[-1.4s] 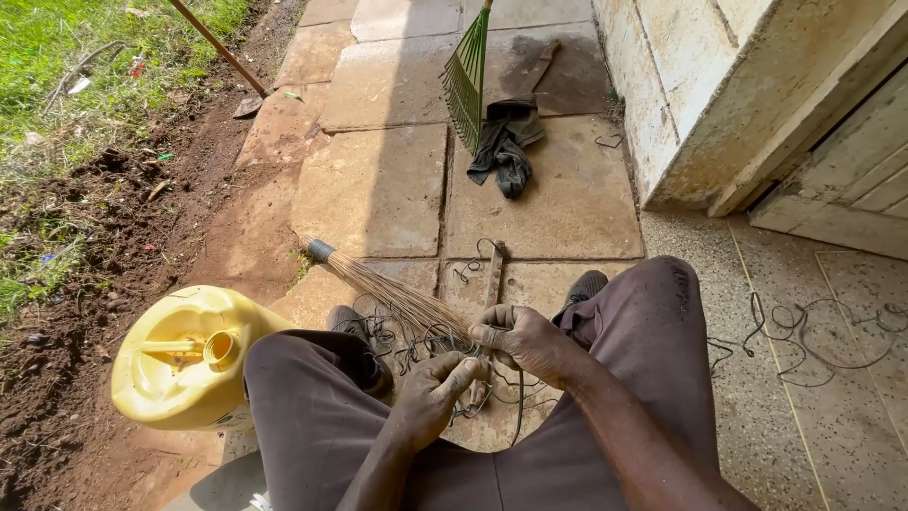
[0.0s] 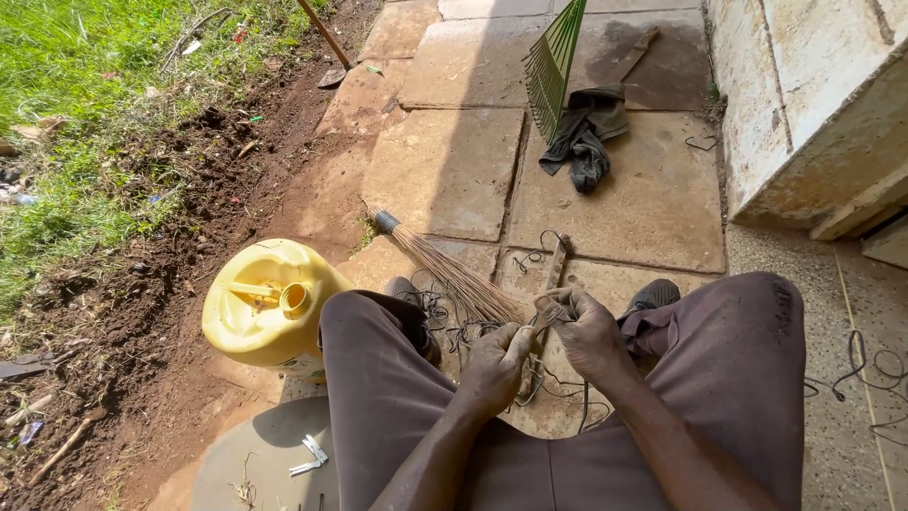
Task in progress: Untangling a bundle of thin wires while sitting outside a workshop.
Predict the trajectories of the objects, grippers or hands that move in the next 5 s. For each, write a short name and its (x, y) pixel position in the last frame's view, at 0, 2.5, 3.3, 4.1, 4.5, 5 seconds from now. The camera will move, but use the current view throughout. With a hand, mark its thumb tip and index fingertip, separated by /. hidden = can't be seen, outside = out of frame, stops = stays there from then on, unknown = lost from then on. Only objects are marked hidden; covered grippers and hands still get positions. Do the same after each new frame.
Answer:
bundle of thin black wires: (541, 324) (437, 220) (467, 266) (444, 217) (433, 194) (467, 214)
dark olive cloth rag: (585, 136) (563, 111) (472, 184) (468, 208) (433, 223) (450, 196)
left hand: (526, 329)/(537, 349) (448, 216)/(458, 223) (473, 186)/(482, 199) (476, 197)/(476, 211) (452, 188)/(456, 198) (445, 167)/(452, 178)
right hand: (540, 295)/(543, 301) (593, 75)/(590, 64) (517, 166)/(514, 161) (497, 162)/(499, 166) (484, 245)/(491, 231) (478, 226)/(468, 213)

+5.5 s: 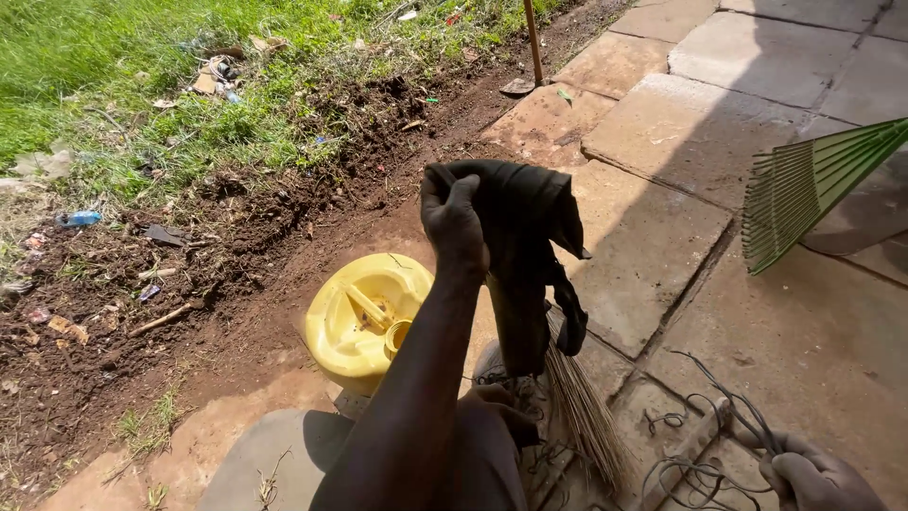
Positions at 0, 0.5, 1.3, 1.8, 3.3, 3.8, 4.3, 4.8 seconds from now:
bundle of thin black wires: (752, 426) (681, 449) (651, 463) (669, 457) (657, 453) (657, 454) (679, 456) (686, 457)
dark olive cloth rag: (522, 241) (50, 224) (321, 330) (329, 328) (320, 335) (319, 331) (320, 347) (327, 347)
left hand: (475, 179)/(463, 173) (136, 238)/(135, 213) (373, 332)/(370, 330) (359, 346)/(376, 327) (374, 347)/(365, 346) (390, 350)/(375, 317) (367, 335)/(366, 329) (381, 358)/(372, 368)
right hand: (776, 459)/(736, 440) (704, 479)/(678, 454) (672, 482)/(642, 477) (682, 484)/(652, 481) (669, 468)/(643, 476) (664, 463)/(642, 465) (684, 474)/(668, 487) (693, 474)/(669, 477)

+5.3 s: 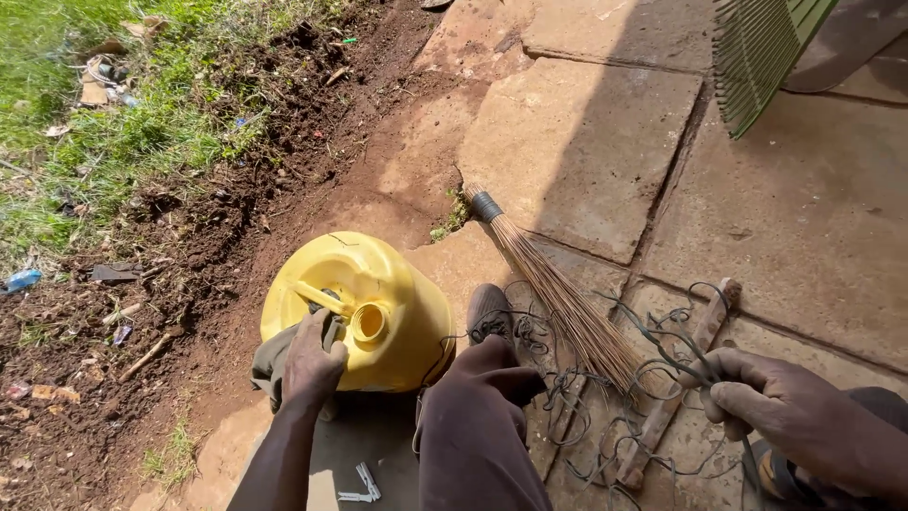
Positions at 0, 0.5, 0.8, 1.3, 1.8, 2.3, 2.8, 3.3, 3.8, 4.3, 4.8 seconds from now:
dark olive cloth rag: (281, 358) (303, 360) (323, 377) (295, 368) (297, 345) (283, 335) (286, 331) (288, 349) (287, 344) (316, 348) (291, 366)
left hand: (335, 348)/(335, 312) (323, 335)/(329, 336) (315, 351)/(326, 353) (340, 338)/(344, 328) (255, 319)/(262, 310) (346, 297)/(355, 297) (334, 299)/(333, 307) (340, 333)/(343, 324) (353, 323)/(332, 308) (340, 337)/(325, 328) (335, 327)/(335, 323)

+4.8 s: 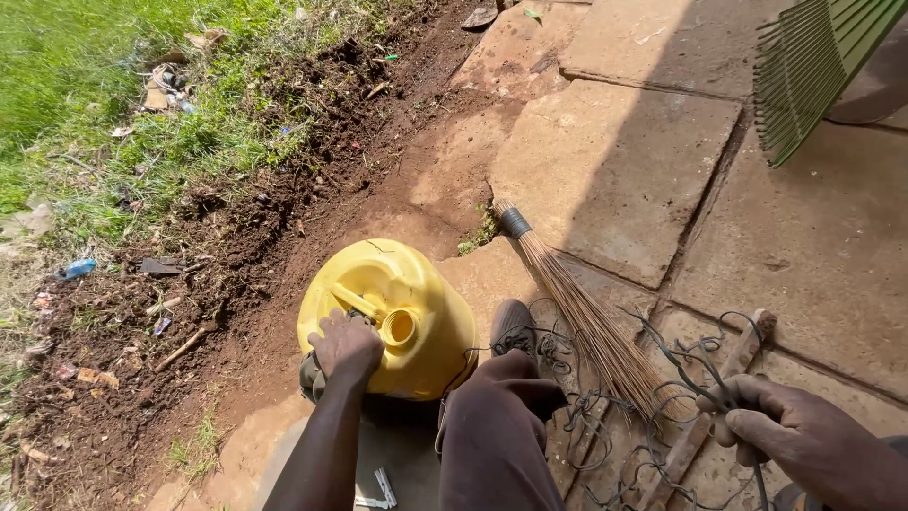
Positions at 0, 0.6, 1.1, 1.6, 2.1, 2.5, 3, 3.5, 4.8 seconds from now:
bundle of thin black wires: (717, 395) (765, 408) (760, 397) (791, 381) (839, 431) outside outside outside outside
dark olive cloth rag: (318, 372) (410, 349) (378, 390) (357, 468) (375, 502) outside stops
left hand: (362, 338)/(361, 333) (438, 333)/(428, 333) (430, 333)/(431, 334) (326, 457)/(323, 455) outside/(442, 471) outside outside/(800, 480) outside outside
right hand: (728, 406)/(700, 411) (773, 427)/(746, 435) (765, 414)/(737, 424) (801, 404)/(769, 389) (848, 454)/(798, 420) outside outside outside (851, 508)/outside

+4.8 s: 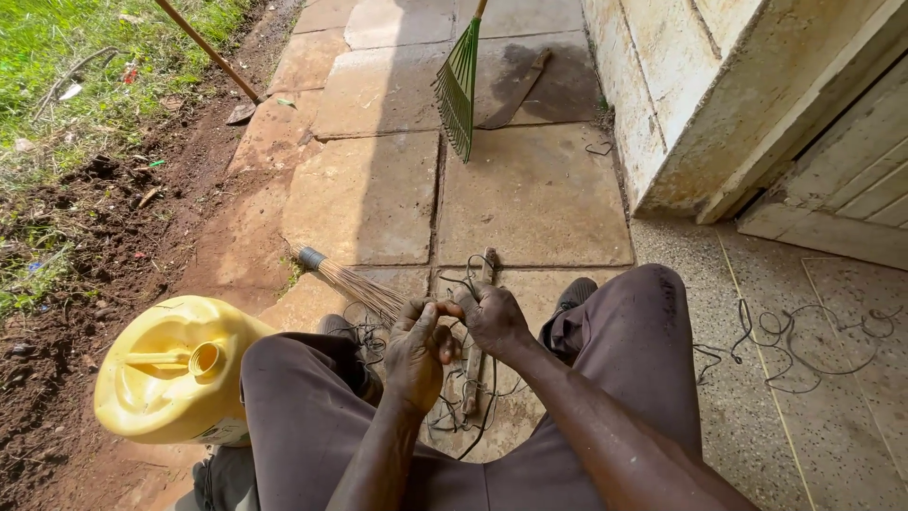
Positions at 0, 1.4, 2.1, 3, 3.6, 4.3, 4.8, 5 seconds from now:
bundle of thin black wires: (465, 305) (463, 305) (457, 313) (468, 309) (452, 319) (455, 311) (462, 319) (463, 322)
left hand: (432, 306)/(438, 307) (435, 309)/(440, 308) (439, 311)/(444, 309) (448, 307)/(455, 310) (420, 306)/(427, 309) (442, 345)/(438, 291) (444, 327)/(445, 304) (453, 327)/(451, 314)
right hand: (459, 288)/(462, 312) (463, 292)/(474, 281) (460, 304)/(456, 298) (474, 287)/(482, 291) (446, 309)/(454, 309) (456, 296)/(457, 308) (456, 300)/(458, 315) (456, 303)/(457, 319)

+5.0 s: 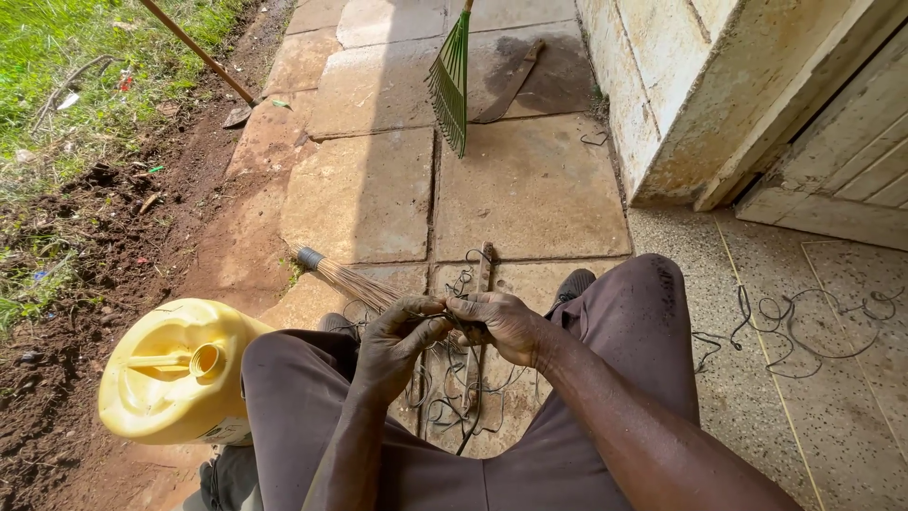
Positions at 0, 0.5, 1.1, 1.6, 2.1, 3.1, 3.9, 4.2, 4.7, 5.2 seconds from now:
bundle of thin black wires: (454, 315) (450, 313) (441, 319) (440, 314) (436, 319) (443, 333) (452, 307) (447, 305) (446, 305) (438, 312)
left hand: (444, 320)/(441, 308) (437, 311)/(436, 327) (431, 315)/(430, 330) (432, 323)/(433, 302) (433, 323)/(433, 335) (437, 335)/(438, 341) (444, 311)/(431, 294) (446, 307)/(441, 295) (438, 298)/(439, 298) (429, 295)/(430, 308)
right hand: (447, 297)/(448, 312) (443, 304)/(449, 314) (438, 317)/(433, 317) (440, 317)/(435, 318) (440, 312)/(429, 308) (441, 326)/(433, 318) (453, 299)/(452, 299) (445, 297)/(444, 294) (443, 296)/(444, 293) (433, 308)/(440, 301)

